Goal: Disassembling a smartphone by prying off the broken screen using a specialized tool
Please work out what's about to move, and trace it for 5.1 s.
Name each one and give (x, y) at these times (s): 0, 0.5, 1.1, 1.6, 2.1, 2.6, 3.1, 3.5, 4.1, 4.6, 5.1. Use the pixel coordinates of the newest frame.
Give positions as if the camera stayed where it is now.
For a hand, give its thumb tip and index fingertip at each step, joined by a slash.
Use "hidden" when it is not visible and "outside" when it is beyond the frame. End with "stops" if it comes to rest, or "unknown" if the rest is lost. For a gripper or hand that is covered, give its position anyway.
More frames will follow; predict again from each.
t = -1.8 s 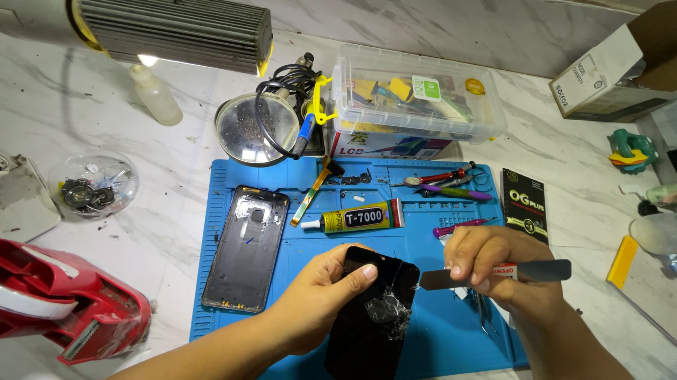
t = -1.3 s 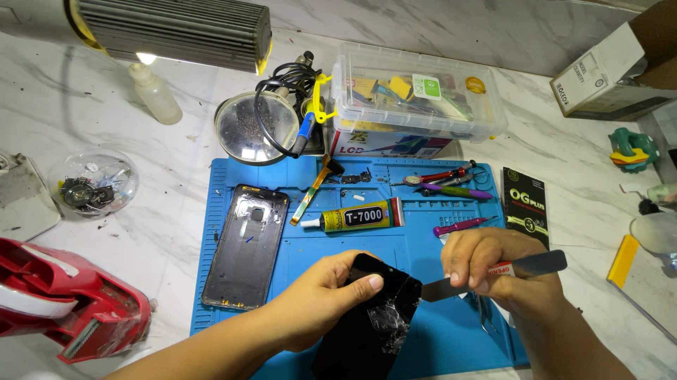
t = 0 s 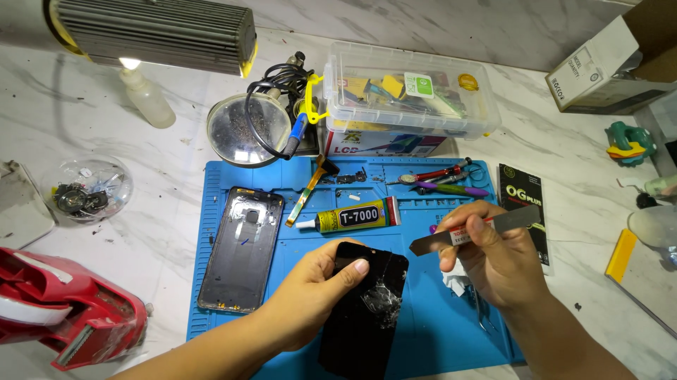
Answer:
flat metal pry tool with red and white label: (474, 230) (481, 268) (468, 263) (462, 254) (465, 263) (466, 270) (459, 255) (456, 261) (458, 285) (452, 257) (452, 267)
right hand: (473, 220)/(449, 226) (461, 254)/(448, 255) (446, 253)/(436, 255) (447, 253)/(434, 249) (452, 263)/(438, 254) (450, 273)/(438, 262) (442, 253)/(428, 250) (439, 261)/(428, 254) (440, 279)/(430, 272) (436, 258)/(423, 254) (432, 266)/(419, 262)

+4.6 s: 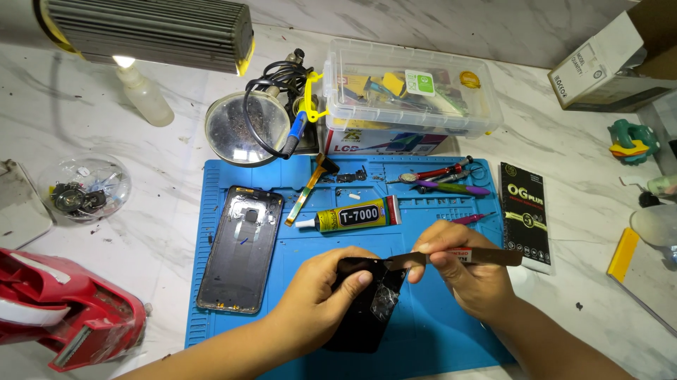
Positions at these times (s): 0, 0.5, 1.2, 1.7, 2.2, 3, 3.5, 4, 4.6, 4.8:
black smartphone with cracked screen: (364, 302) (363, 306) (364, 306) (364, 306) (363, 308) (361, 311) (363, 310) (366, 317) stops
flat metal pry tool with red and white label: (453, 256) (453, 266) (453, 293) (455, 274) (447, 264) (444, 287) (450, 280) (449, 252) (450, 249) (462, 240)
left hand: (367, 273)/(380, 266) (369, 275)/(381, 272) (369, 275)/(379, 271) (372, 277)/(382, 271) (369, 278)/(380, 270) (367, 277)/(378, 271) (371, 278)/(382, 273) (377, 280)/(385, 279) (377, 279)/(383, 281) (375, 279)/(380, 284)
right hand: (437, 258)/(423, 253) (432, 266)/(419, 261) (430, 287)/(419, 277) (433, 270)/(419, 263) (424, 261)/(413, 261) (418, 279)/(410, 269) (426, 277)/(411, 270) (438, 240)/(419, 254) (444, 233)/(424, 248) (466, 225)/(447, 237)

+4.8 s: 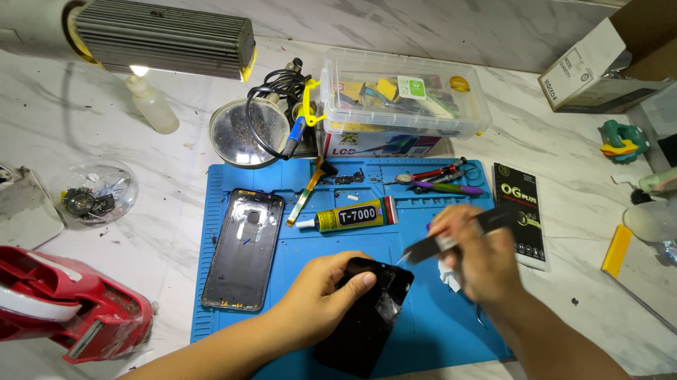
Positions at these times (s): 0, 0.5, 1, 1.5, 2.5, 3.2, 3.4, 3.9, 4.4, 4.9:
black smartphone with cracked screen: (365, 316) (365, 303) (355, 284) stops
flat metal pry tool with red and white label: (455, 235) (503, 225) (470, 232) (466, 235) (443, 294) (441, 301) (442, 304) (446, 307) stops
left hand: (373, 275)/(378, 280) (368, 268)/(377, 268) (361, 252)/(359, 206) (339, 267)/(370, 257) (384, 291)/(369, 278) (378, 279)/(373, 280) (376, 275)/(375, 280) (374, 277)/(374, 282) (386, 284)/(369, 296) (382, 290)/(376, 299)
right hand: (458, 221)/(441, 234) (499, 214)/(476, 223) (463, 226)/(444, 230) (456, 230)/(438, 233) (420, 298)/(414, 283) (413, 303)/(408, 290) (413, 304)/(408, 291) (418, 307)/(412, 294) (418, 315)/(407, 301) (423, 307)/(415, 307)

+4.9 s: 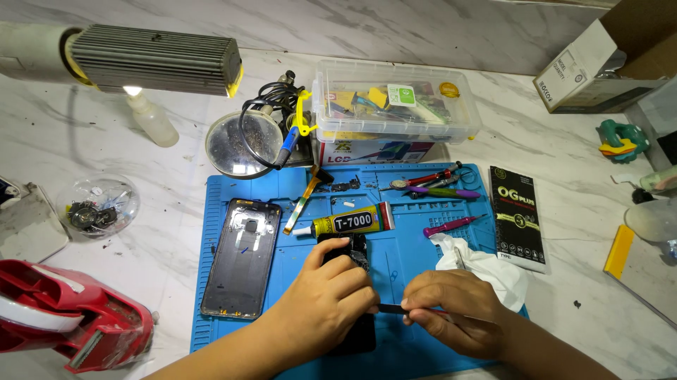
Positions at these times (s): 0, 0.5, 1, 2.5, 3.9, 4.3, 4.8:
black smartphone with cracked screen: (347, 296) (346, 295) (346, 294) (348, 290) (353, 310) (364, 313) (370, 291)
flat metal pry tool with red and white label: (436, 316) (441, 317) (444, 315) (460, 270) (398, 237) stops
left hand: (375, 295)/(370, 305) (379, 301)/(371, 314) (383, 305)/(374, 301) (354, 264)/(377, 252) (340, 274)/(348, 226) (351, 274)/(354, 220) (266, 274)/(302, 278)
right hand: (414, 312)/(407, 312) (417, 318)/(407, 314) (420, 314)/(410, 311) (440, 258)/(429, 265) (380, 277)/(379, 258) (391, 267)/(389, 255) (395, 251)/(391, 245)

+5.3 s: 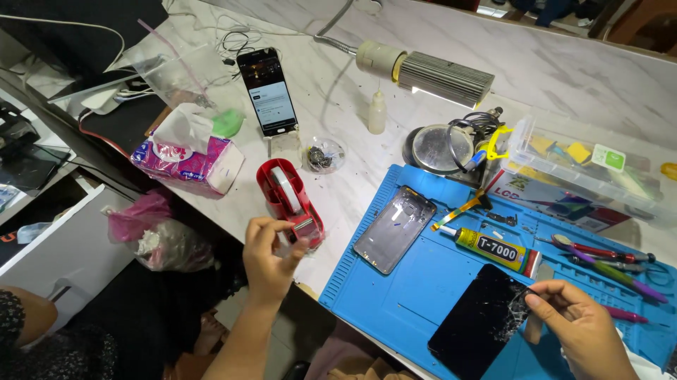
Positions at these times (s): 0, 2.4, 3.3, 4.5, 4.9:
black smartphone with cracked screen: (483, 322) (481, 319) (572, 355) (553, 366) (549, 366)
left hand: (304, 243)/(293, 229) (296, 268)/(306, 267) (578, 358)/(554, 342) (570, 339)/(543, 310) (557, 332)/(537, 333)
right hand: (530, 300)/(528, 291) (516, 296)/(522, 286) (555, 333)/(578, 324) (537, 337)/(556, 333) (549, 353)/(575, 356)

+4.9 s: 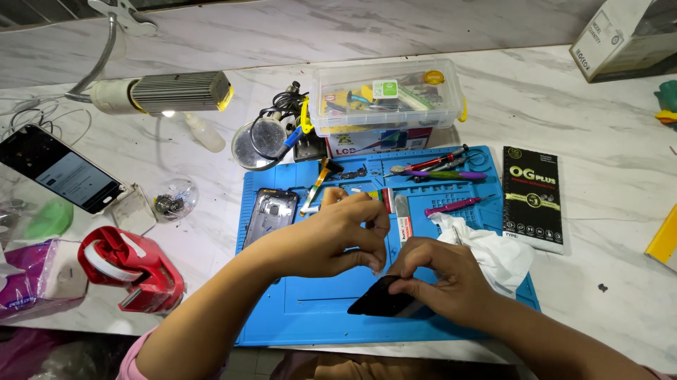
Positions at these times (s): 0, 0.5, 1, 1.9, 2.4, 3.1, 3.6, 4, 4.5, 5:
black smartphone with cracked screen: (391, 299) (392, 287) (404, 287) (411, 273) stops
red tape dispenser: (130, 271) (130, 271) (130, 271) (130, 271) (130, 268) (125, 276) (112, 279) (118, 276) stops
left hand: (385, 267)/(378, 275) (384, 269)/(381, 257) (311, 251)/(309, 243) (128, 309)/(127, 309) (118, 278)/(147, 275) (103, 299)/(117, 300) (150, 303)/(147, 296) (169, 288)/(172, 284) (153, 290)/(150, 317) (122, 326)/(121, 349)
right hand: (389, 287)/(405, 278) (392, 273)/(408, 248) (410, 262)/(403, 263) (426, 246)/(420, 242) stops

